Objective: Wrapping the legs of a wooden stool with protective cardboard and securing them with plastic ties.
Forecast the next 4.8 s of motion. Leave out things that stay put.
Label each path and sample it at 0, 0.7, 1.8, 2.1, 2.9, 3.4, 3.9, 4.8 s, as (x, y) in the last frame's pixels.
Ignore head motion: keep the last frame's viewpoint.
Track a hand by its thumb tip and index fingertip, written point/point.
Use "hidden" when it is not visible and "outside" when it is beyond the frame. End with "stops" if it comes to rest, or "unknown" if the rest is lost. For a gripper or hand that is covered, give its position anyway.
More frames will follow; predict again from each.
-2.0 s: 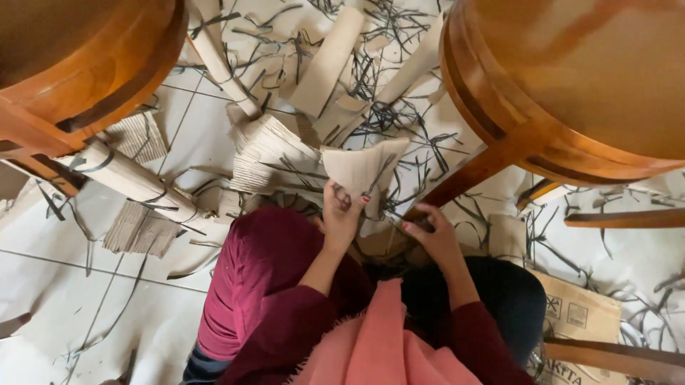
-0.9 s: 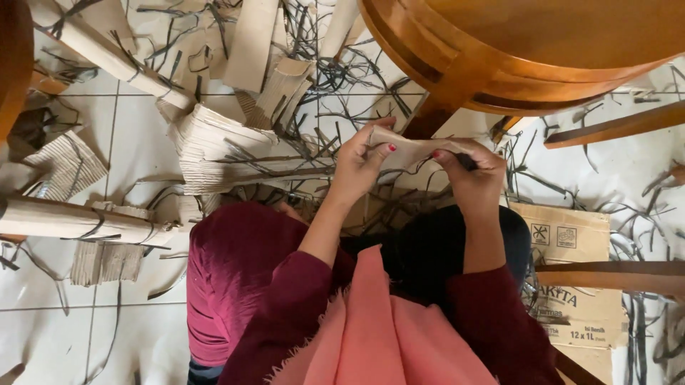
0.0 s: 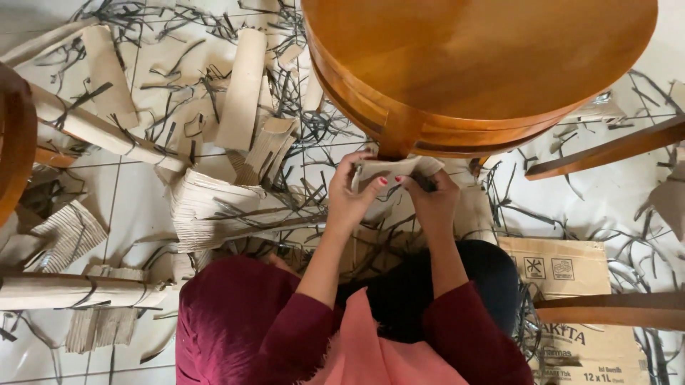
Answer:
brown corrugated cardboard sheet: (394, 180) (394, 191) (398, 202) (394, 193) (396, 193) (390, 191) (386, 191) (384, 185)
black plastic tie: hidden hidden hidden hidden hidden (457, 193) (444, 185) (441, 172)
left hand: (389, 178)/(372, 156) (382, 174)/(375, 162) (384, 194)/(357, 161) (374, 193)/(368, 163) (366, 168)/(375, 163) (371, 165)/(364, 152) (373, 164)/(366, 155) (370, 146)/(364, 142)
right hand: (403, 177)/(416, 170) (418, 180)/(437, 166) (422, 189)/(431, 171) (433, 188)/(445, 170) (431, 171)/(426, 170) (438, 165)/(430, 179) (431, 170)/(429, 167) (418, 157)/(427, 181)

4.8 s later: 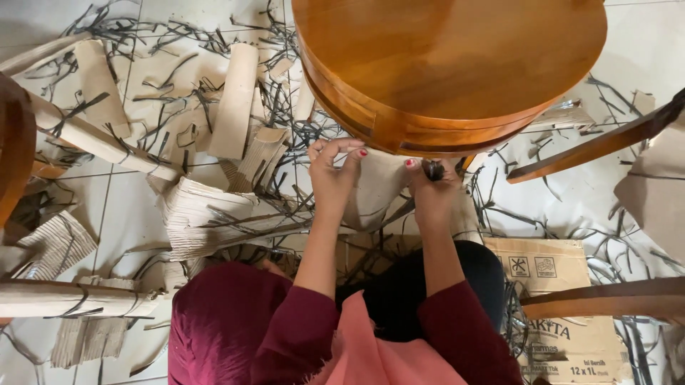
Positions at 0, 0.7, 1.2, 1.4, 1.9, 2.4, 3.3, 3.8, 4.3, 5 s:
brown corrugated cardboard sheet: (380, 184) (383, 172) (387, 166) (388, 167) (392, 169) (392, 166) (385, 167) (384, 166) (386, 166) (393, 158)
black plastic tie: (432, 170) (414, 173) (418, 189) (416, 195) (413, 187) (412, 173) hidden hidden hidden (355, 157)
left hand: (366, 148)/(360, 144) (364, 160)/(367, 144) (400, 166)/(370, 142) (398, 168)/(371, 144) (404, 171)/(372, 145) (404, 172)/(372, 145) (397, 176)/(369, 150) (395, 177)/(371, 158) (363, 150)/(366, 141) (338, 155)/(349, 151)
right hand: (411, 157)/(420, 179) (401, 158)/(402, 150) (409, 185)/(411, 169) (409, 200)/(410, 188) (423, 186)/(428, 182) (422, 173)/(430, 169) (409, 161)/(404, 162) (405, 165)/(402, 155) (378, 180)/(389, 155) (374, 162)/(396, 146)

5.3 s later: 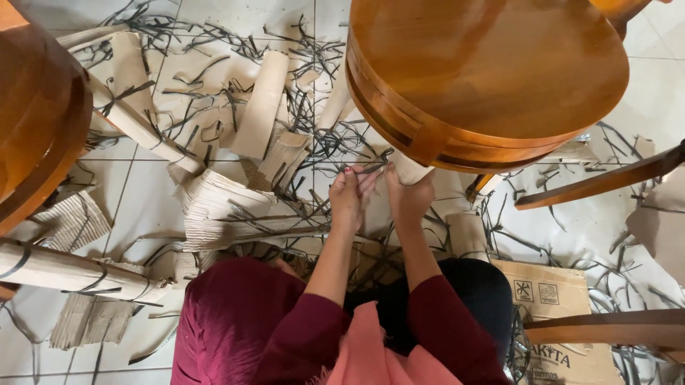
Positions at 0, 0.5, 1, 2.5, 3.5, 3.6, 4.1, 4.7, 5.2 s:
black plastic tie: (370, 167) (386, 180) (400, 183) hidden hidden hidden (409, 194) (400, 187) (398, 189)
left hand: (345, 169)/(360, 169) (380, 186)/(390, 185) (413, 202)/(417, 203) (412, 173)/(418, 172) (408, 189)/(418, 181) (408, 186)/(415, 181) (406, 184)/(411, 184) (401, 190)/(395, 172) (400, 193)/(405, 193)
right hand: (388, 165)/(419, 158) (384, 170)/(432, 162) (405, 188)/(411, 183) (441, 169)/(444, 172) (417, 190)/(414, 189) (414, 187)/(413, 190) (414, 190)/(411, 180) (407, 186)/(403, 187) (404, 194)/(404, 189)

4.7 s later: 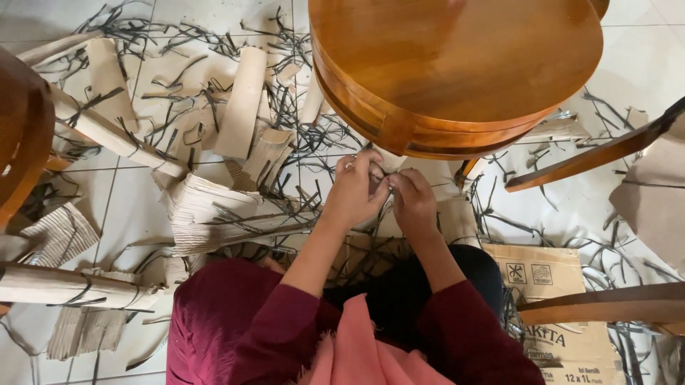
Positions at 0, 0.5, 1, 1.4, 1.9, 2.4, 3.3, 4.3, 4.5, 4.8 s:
black plastic tie: (386, 176) (386, 178) (388, 175) (390, 176) (393, 170) (389, 167) (397, 166) (411, 162) (413, 165) (408, 171)
left hand: (387, 180)/(379, 162) (388, 182)/(393, 182) (368, 177)/(381, 180) (377, 174)/(390, 177) (383, 173)/(390, 167) (384, 177)/(387, 157) (390, 174)/(390, 161) (400, 174)/(402, 162) (402, 175)/(401, 165) (401, 180)/(377, 164)
right hand: (393, 175)/(389, 177) (393, 183)/(392, 178) (403, 166)/(403, 169) (398, 170)/(398, 171) (403, 178)/(401, 176) (399, 173)/(387, 173) (396, 172)/(400, 169) (417, 172)/(408, 167) (421, 171)/(413, 168) (413, 174)/(410, 173)

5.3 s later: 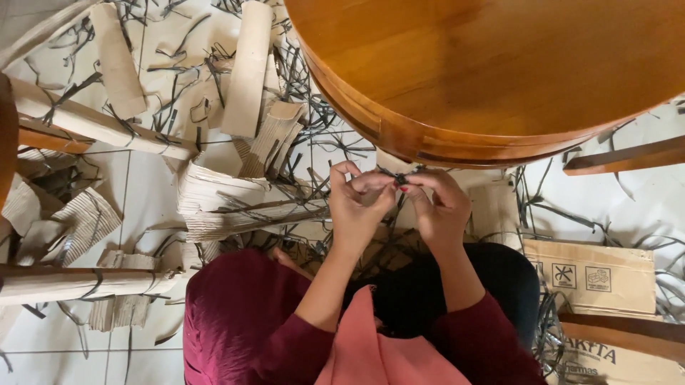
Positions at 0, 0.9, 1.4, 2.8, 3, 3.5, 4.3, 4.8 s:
black plastic tie: hidden (382, 239) (367, 242) (372, 165) (376, 168) (423, 187) (397, 212) (386, 215)
left hand: (396, 187)/(359, 176) (354, 265)/(356, 252) (356, 258)/(355, 235) (366, 186)/(371, 175) (369, 177)/(355, 155) (352, 195)/(362, 182) (388, 218)/(391, 221) (390, 216)/(391, 208)
right hand: (405, 183)/(408, 179) (409, 237)/(410, 232) (378, 243)/(383, 237) (427, 174)/(420, 168) (423, 173)/(418, 166) (416, 183)/(414, 184) (399, 226)/(399, 221) (389, 222)/(388, 210)

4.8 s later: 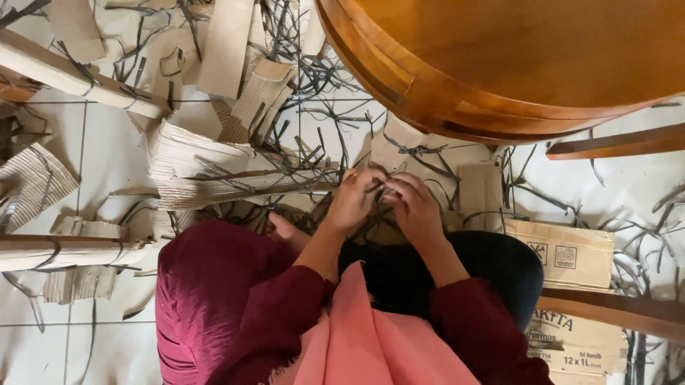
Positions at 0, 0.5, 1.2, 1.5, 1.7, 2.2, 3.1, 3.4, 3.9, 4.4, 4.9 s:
black plastic tie: (381, 185) (380, 178) (374, 182) (377, 171) (380, 169) (388, 169) (390, 181) (387, 181) (386, 173) (391, 179) (391, 177)
left hand: (384, 187)/(386, 179) (374, 175)/(368, 153) (370, 179)/(370, 181) (344, 166)/(352, 164) (353, 167)/(357, 163) (384, 173)/(377, 175) (391, 176)/(384, 173) (387, 172)/(383, 173) (387, 175)/(381, 173) (387, 176)/(380, 172) (391, 180)/(384, 174)
right hand: (384, 192)/(385, 180) (388, 185)/(374, 182) (384, 185)/(382, 183) (405, 166)/(399, 173) (407, 162)/(403, 166) (401, 162)/(399, 162) (396, 195)/(395, 191) (392, 198)/(391, 193) (395, 179)/(395, 172) (401, 179)/(400, 179) (414, 174)/(418, 174)

